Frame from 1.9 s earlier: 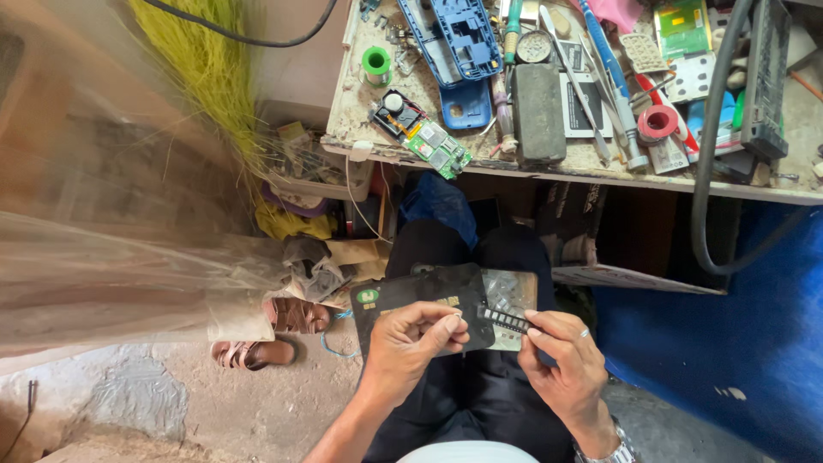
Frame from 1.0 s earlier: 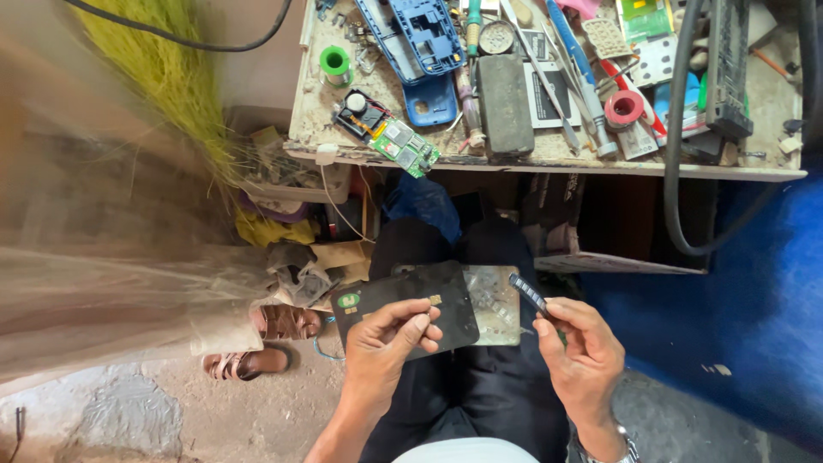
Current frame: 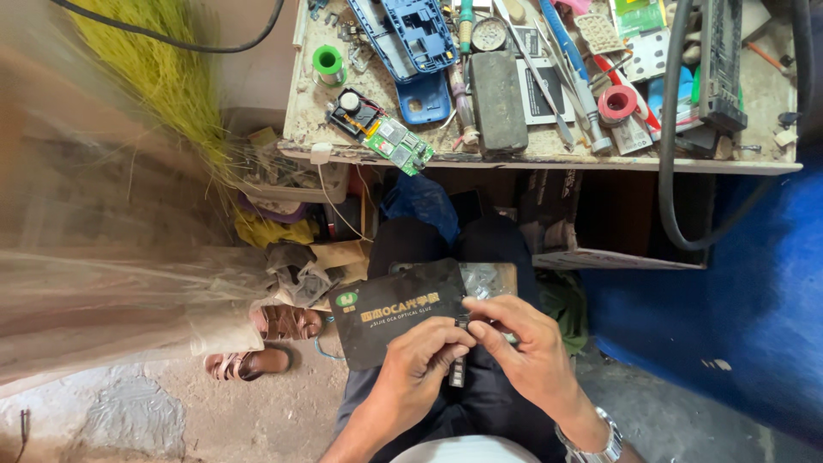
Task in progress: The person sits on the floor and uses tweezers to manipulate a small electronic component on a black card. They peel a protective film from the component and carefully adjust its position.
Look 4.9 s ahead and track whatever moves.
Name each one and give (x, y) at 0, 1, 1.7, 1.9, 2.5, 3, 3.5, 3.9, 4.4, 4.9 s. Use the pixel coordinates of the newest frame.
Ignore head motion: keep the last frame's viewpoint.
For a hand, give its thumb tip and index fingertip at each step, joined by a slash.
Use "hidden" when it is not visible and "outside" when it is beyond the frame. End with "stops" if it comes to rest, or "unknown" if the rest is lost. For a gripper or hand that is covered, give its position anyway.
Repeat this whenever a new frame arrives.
black component tape strip: (459, 354) (465, 353) (452, 336) (449, 341) (445, 337) (451, 311) (399, 293) (404, 298) (404, 301) (416, 309)
left hand: (461, 349)/(464, 341) (455, 349)/(460, 345) (434, 311)/(464, 320) (450, 317)/(466, 321) (443, 314)/(455, 312) (444, 334)/(449, 295) (398, 300)/(398, 295) (403, 304)/(402, 301) (402, 307)/(404, 306) (412, 315)/(413, 315)
right hand: (475, 330)/(469, 302) (465, 329)/(473, 319) (462, 309)/(470, 301) (459, 316)/(467, 308) (454, 327)/(458, 313) (463, 319)/(443, 299) (469, 322)/(455, 290) (474, 322)/(461, 299) (471, 325)/(458, 309) (469, 329)/(460, 312)

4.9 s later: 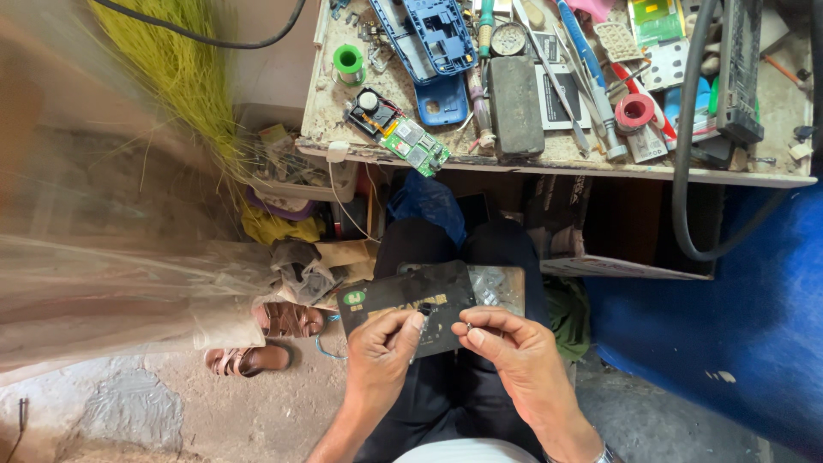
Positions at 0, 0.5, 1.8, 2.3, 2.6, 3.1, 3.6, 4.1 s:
black component tape strip: (423, 313) (438, 322) (453, 342) (439, 321) (450, 325) (456, 332) (451, 300) (454, 302)
left hand: (420, 318)/(420, 319) (435, 328)/(435, 330) (450, 341)/(449, 337) (442, 301)/(447, 311) (452, 309)/(456, 318) (459, 313)/(464, 322) (430, 282)/(450, 290) (441, 288)/(460, 295)
right hand: (476, 334)/(467, 316) (470, 339)/(469, 324) (467, 333)/(464, 323) (466, 330)/(468, 307) (462, 321)/(459, 294) (467, 322)/(462, 309) (472, 316)/(471, 309) (437, 338)/(441, 323)

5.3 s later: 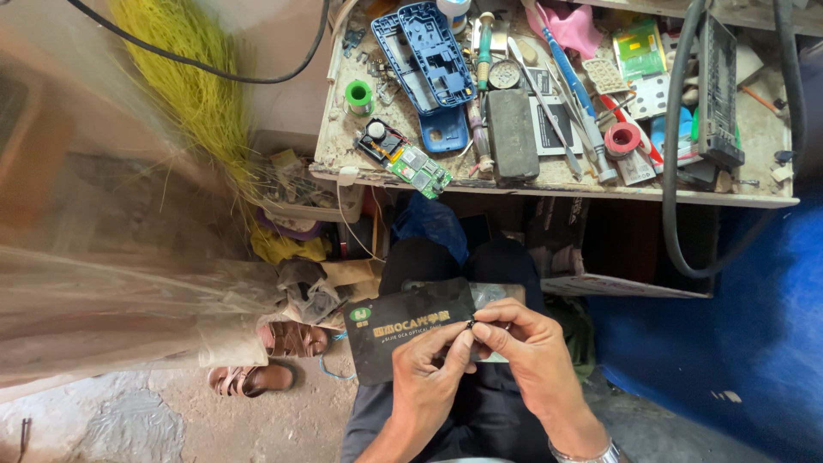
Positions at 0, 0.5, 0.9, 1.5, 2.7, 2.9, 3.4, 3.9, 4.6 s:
black tin lid with gold lettering: (411, 331) (411, 331) (415, 333) (328, 352) (289, 364) (288, 367) (329, 365) (435, 332) (436, 333)
black component tape strip: (472, 329) (479, 354) (566, 331) (534, 324) hidden hidden (462, 332) hidden hidden
clear component tape strip: hidden hidden hidden (437, 314) (437, 314) (430, 312) (481, 293) (535, 302) (497, 338)
left hand: (470, 335)/(475, 322) (473, 354)/(479, 352) (371, 341)/(338, 308) (263, 378)/(272, 356) (218, 391)/(225, 361) (216, 395)/(223, 365) (257, 381)/(268, 353) (387, 334)/(381, 316) (479, 322)/(471, 283)
right hand: (483, 330)/(478, 316) (482, 346)/(475, 339) (607, 337)/(597, 329) (571, 326)/(567, 321) (442, 323)/(439, 310) (430, 317)/(435, 310) (506, 273)/(500, 272) (558, 280)/(551, 280) (493, 331)/(498, 298)

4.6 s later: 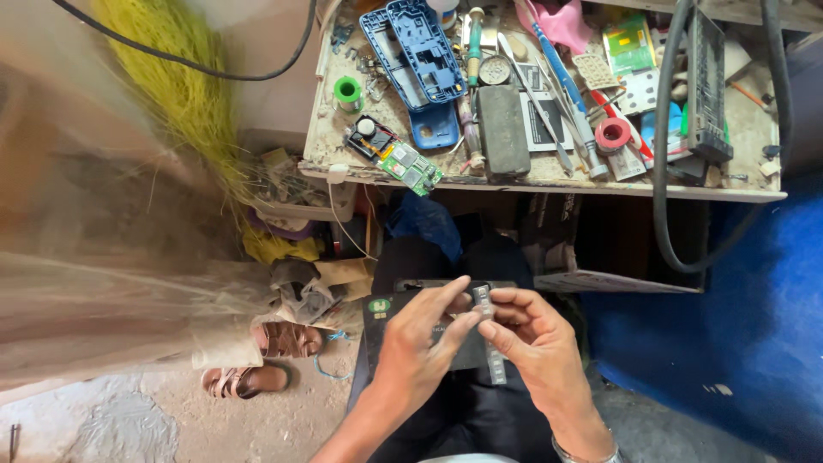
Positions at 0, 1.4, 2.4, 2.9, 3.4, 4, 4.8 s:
clear component tape strip: (490, 334) (494, 337) (491, 341) (486, 319) (478, 353) (463, 313) (497, 337)
left hand: (473, 320)/(464, 281) (474, 304)/(472, 290) (478, 307)/(475, 296) (482, 314)/(474, 308) (482, 320)/(477, 302) (443, 300)/(437, 273) (478, 308)/(481, 290)
right hand: (487, 329)/(492, 296) (498, 308)/(486, 299) (498, 319)/(485, 300) (494, 327)/(487, 307) (498, 329)/(489, 309) (478, 346)/(471, 302) (499, 317)/(474, 294)

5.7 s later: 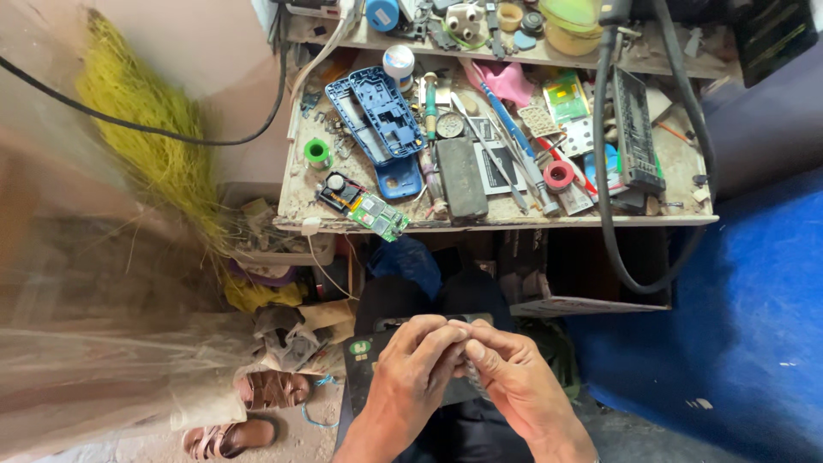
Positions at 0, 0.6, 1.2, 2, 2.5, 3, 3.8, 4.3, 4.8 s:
clear component tape strip: (473, 370) (474, 375) (472, 379) (469, 385) (467, 380) (457, 347) (413, 365) (407, 373) (412, 360)
metal tweezers: (521, 157) (521, 157) (521, 157) (521, 157) (521, 157) (521, 157) (517, 152) (472, 273) (449, 338)
left hand: (459, 345)/(459, 327) (456, 353)/(458, 333) (458, 367)/(459, 342) (464, 365)/(454, 342) (458, 353)/(453, 333) (455, 355)/(440, 330) (413, 357)/(420, 335) (412, 345)/(418, 327) (418, 346)/(418, 327)
right hand: (475, 347)/(453, 330) (472, 352)/(449, 343) (467, 357)/(446, 358) (472, 354)/(448, 343) (472, 350)/(451, 334) (465, 356)/(456, 337) (493, 139)/(510, 138) (477, 290)/(470, 267) (451, 345)/(450, 332)

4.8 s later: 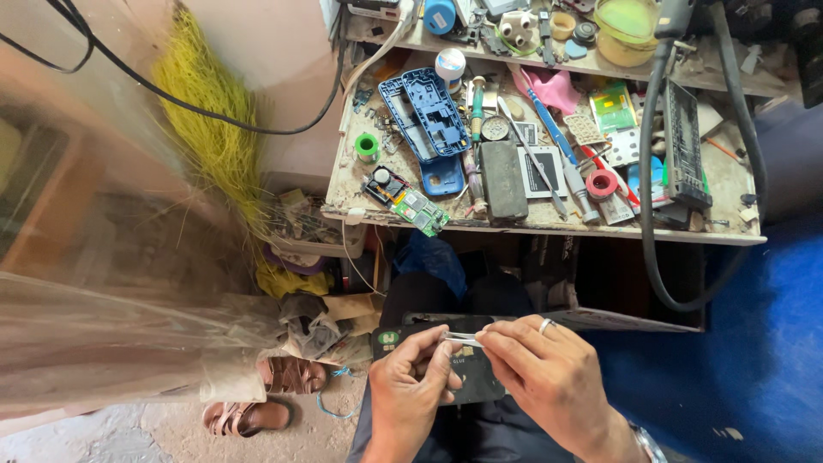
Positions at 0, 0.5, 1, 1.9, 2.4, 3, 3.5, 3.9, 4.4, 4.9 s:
clear component tape strip: (440, 360) (439, 361) (435, 364) (427, 396) (430, 399) (449, 371) (453, 368) (454, 371) (449, 398) (445, 398)
metal tweezers: (484, 341) (479, 342) (476, 342) (506, 337) (521, 355) (526, 344) (526, 361) (527, 357) (519, 347) (513, 346)
left hand: (447, 347)/(447, 328) (445, 349)/(446, 330) (441, 349)/(446, 332) (440, 349)/(449, 336) (446, 350)/(454, 334) (454, 349)/(461, 332) (460, 355)/(463, 337) (461, 359)/(467, 339) (456, 358)/(466, 340) (451, 354)/(466, 342)
right hand: (485, 348)/(486, 335) (483, 351)/(480, 335) (484, 356)/(477, 336) (505, 351)/(510, 333) (524, 401)/(512, 345) (498, 349)/(497, 331) (488, 358)/(489, 344) (485, 354)/(488, 342) (483, 350)/(483, 336) (485, 351)/(482, 337)

